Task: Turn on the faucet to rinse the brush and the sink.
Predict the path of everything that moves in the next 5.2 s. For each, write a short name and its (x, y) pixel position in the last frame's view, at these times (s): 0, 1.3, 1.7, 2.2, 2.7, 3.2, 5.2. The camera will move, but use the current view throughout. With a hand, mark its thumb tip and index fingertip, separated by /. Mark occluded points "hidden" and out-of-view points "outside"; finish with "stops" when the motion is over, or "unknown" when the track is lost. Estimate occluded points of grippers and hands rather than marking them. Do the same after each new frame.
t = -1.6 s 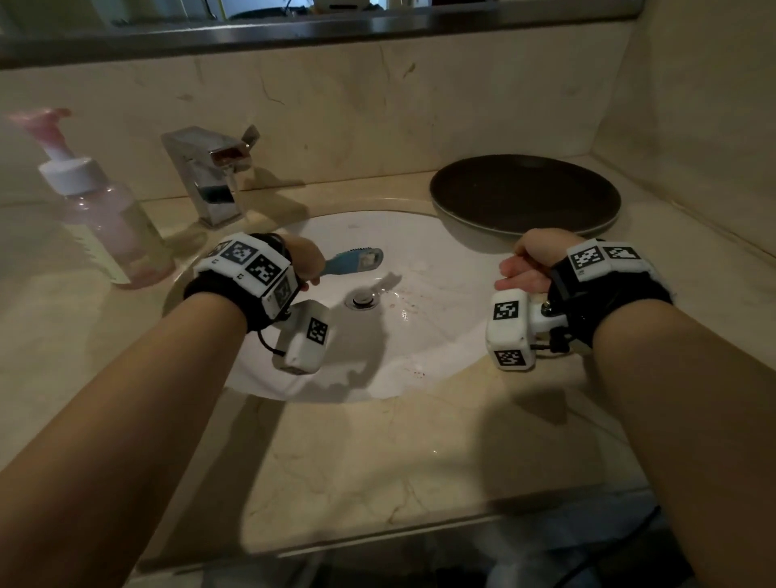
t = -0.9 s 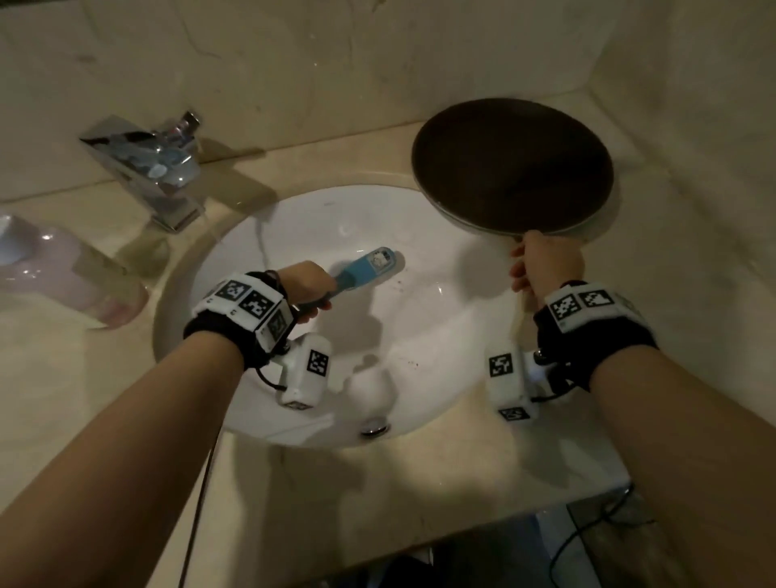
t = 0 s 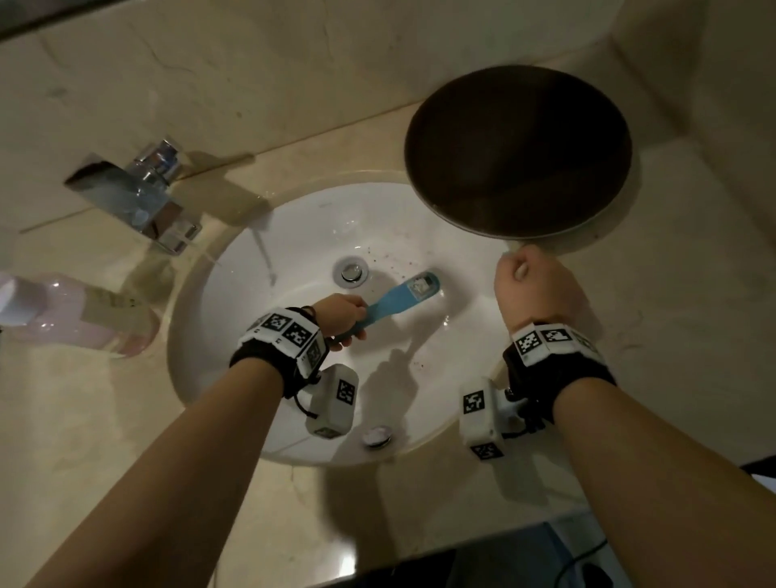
blue scrub brush: (390, 303) (425, 331) (360, 290) (389, 310) (360, 269) (367, 265) (335, 269)
left hand: (365, 314)/(373, 319) (392, 337)/(385, 343) (344, 319)/(349, 325) (360, 332)/(365, 340) (341, 299)/(339, 301) (349, 294)/(350, 299) (340, 303)/(350, 311)
right hand: (519, 254)/(514, 266) (502, 261)/(504, 283) (504, 262)/(505, 286) (517, 275)/(530, 258) (513, 280)/(525, 268) (514, 278)/(527, 266) (514, 275)/(530, 258)

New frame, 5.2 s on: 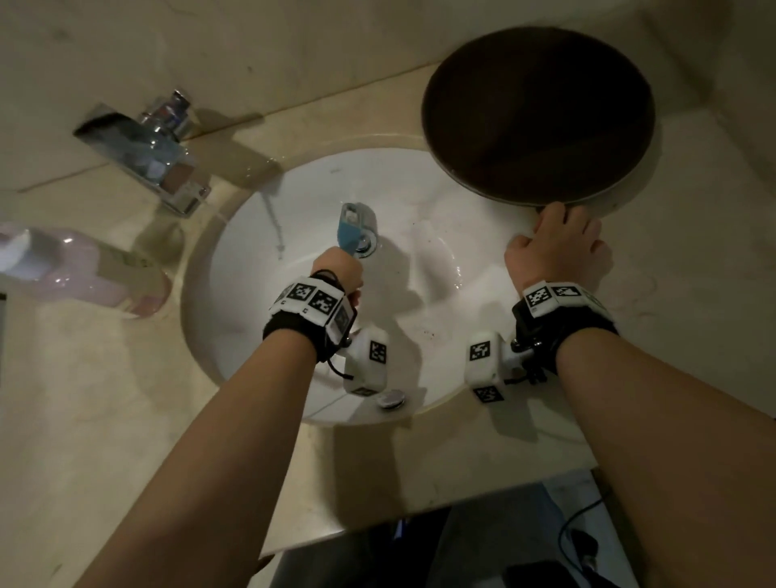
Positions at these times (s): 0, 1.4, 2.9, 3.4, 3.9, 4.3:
blue scrub brush: (349, 235) (401, 300) hidden hidden (375, 237) (416, 222)
left hand: (353, 270)/(364, 278) (372, 301)/(380, 310) unknown

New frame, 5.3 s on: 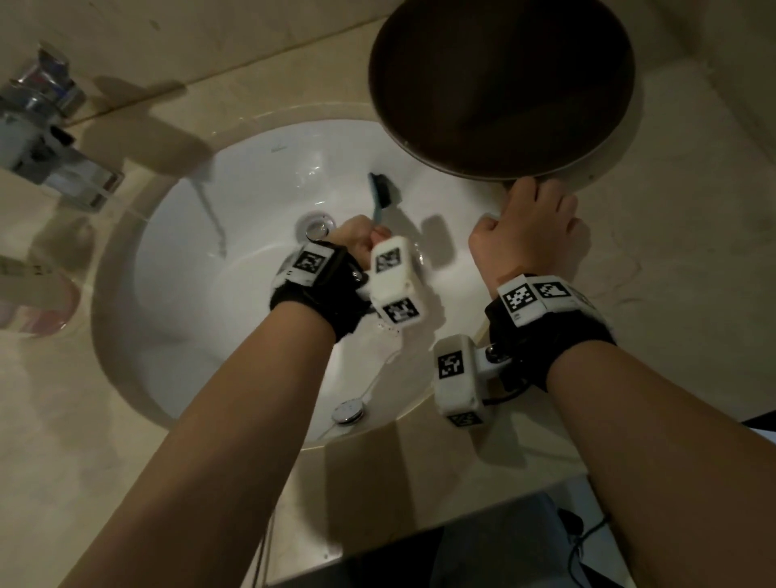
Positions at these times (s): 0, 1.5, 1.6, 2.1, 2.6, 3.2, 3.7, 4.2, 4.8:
blue scrub brush: (378, 202) (319, 238) (315, 241) (354, 357) (317, 295) (335, 324) (333, 353) (334, 298) (326, 290)
left hand: (381, 245)/(385, 233) (304, 271)/(306, 279) (302, 260)/(306, 281) (317, 354)/(299, 375) (292, 300)/(280, 321) (306, 326)/(292, 348) (301, 353)/(284, 370) (305, 296)/(290, 317) (286, 297)/(279, 316)
right hand: (499, 223)/(516, 204) (504, 225)/(516, 201) (503, 223)/(517, 198) (518, 241)/(530, 227) (516, 256)/(520, 246) stops

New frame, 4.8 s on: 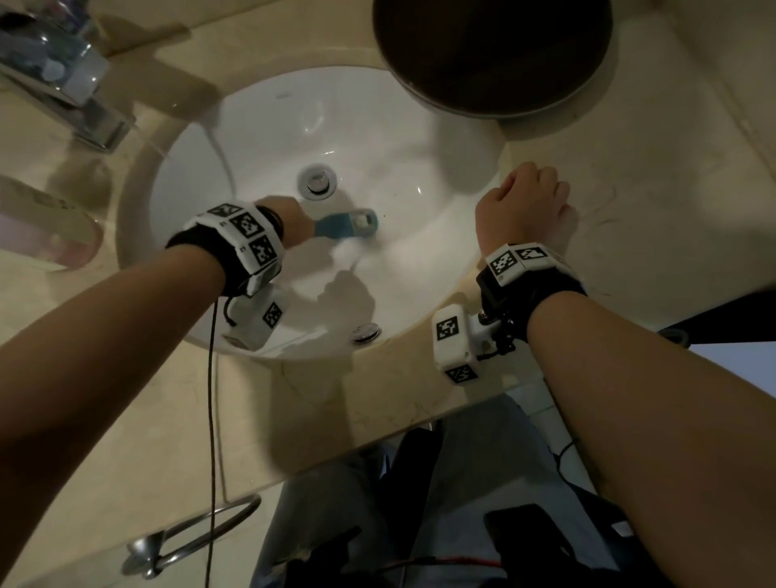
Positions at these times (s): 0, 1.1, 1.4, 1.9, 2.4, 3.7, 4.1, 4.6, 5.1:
blue scrub brush: (339, 225) (361, 206) (349, 214) (307, 199) (169, 197) (358, 259) (367, 237) (351, 222) (322, 202)
left hand: (301, 233)/(298, 247) (326, 216)/(320, 234) (316, 236)/(315, 234) (286, 227)/(284, 238) (176, 240)/(163, 248) (321, 272)/(323, 282) (332, 253)/(326, 266) (317, 235)/(320, 252) (298, 233)/(299, 246)

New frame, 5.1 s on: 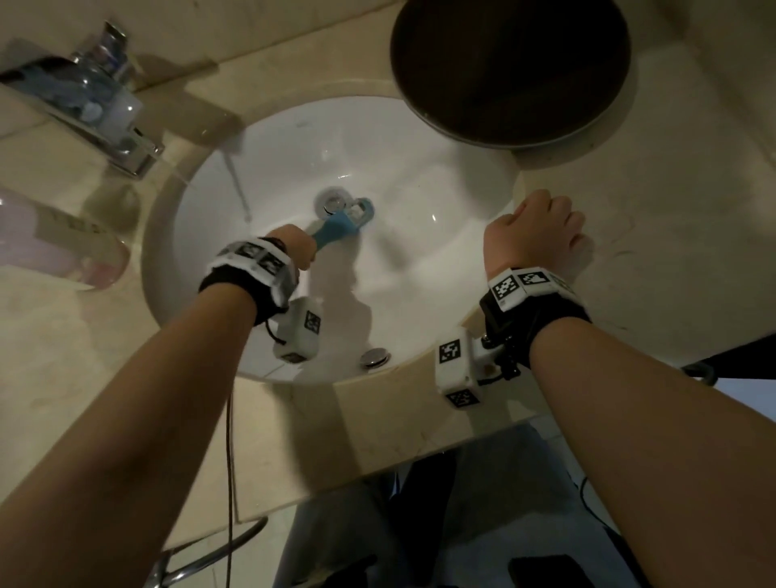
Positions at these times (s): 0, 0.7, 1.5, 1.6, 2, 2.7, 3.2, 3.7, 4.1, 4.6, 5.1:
blue scrub brush: (337, 225) (331, 235) (350, 216) (377, 225) (336, 210) (411, 215) (373, 184) (310, 194) (371, 184) (262, 208) (209, 227)
left hand: (313, 254)/(313, 268) (292, 248)/(291, 263) (323, 240)/(325, 252) (345, 244)/(345, 258) (308, 250)/(307, 256) (376, 237)/(383, 253) (349, 209)/(348, 210) (292, 231)/(287, 231) (347, 214)/(345, 211) (242, 240)/(236, 245) (207, 282)/(194, 285)

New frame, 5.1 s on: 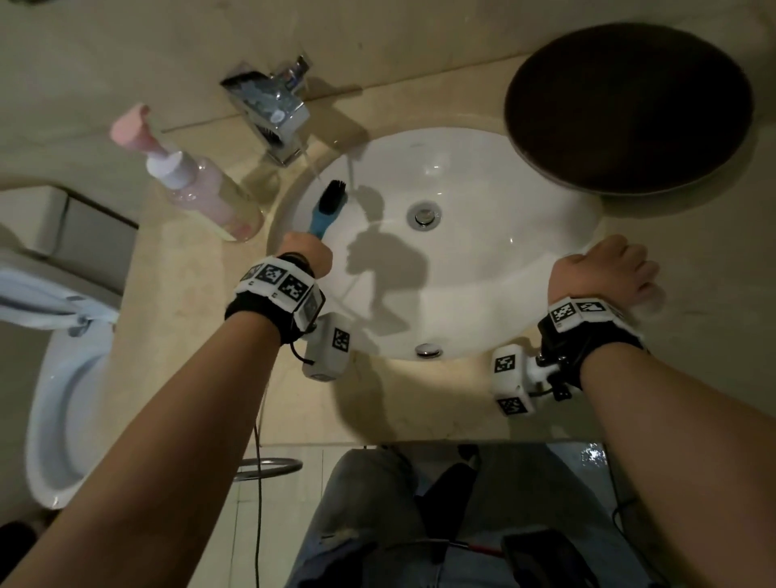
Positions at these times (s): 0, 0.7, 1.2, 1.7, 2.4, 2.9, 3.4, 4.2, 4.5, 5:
blue scrub brush: (325, 212) (312, 192) (392, 259) (383, 221) (394, 209) (396, 211) (416, 207) (385, 201) (395, 202) (412, 199)
left hand: (313, 254)/(302, 255) (309, 226)/(297, 230) (370, 271)/(357, 277) (376, 237)/(383, 243) (375, 229)/(386, 227) (385, 228)/(391, 226) (412, 221)/(420, 220) (359, 207)/(351, 206) (372, 216)/(363, 223) (392, 211)/(383, 217)

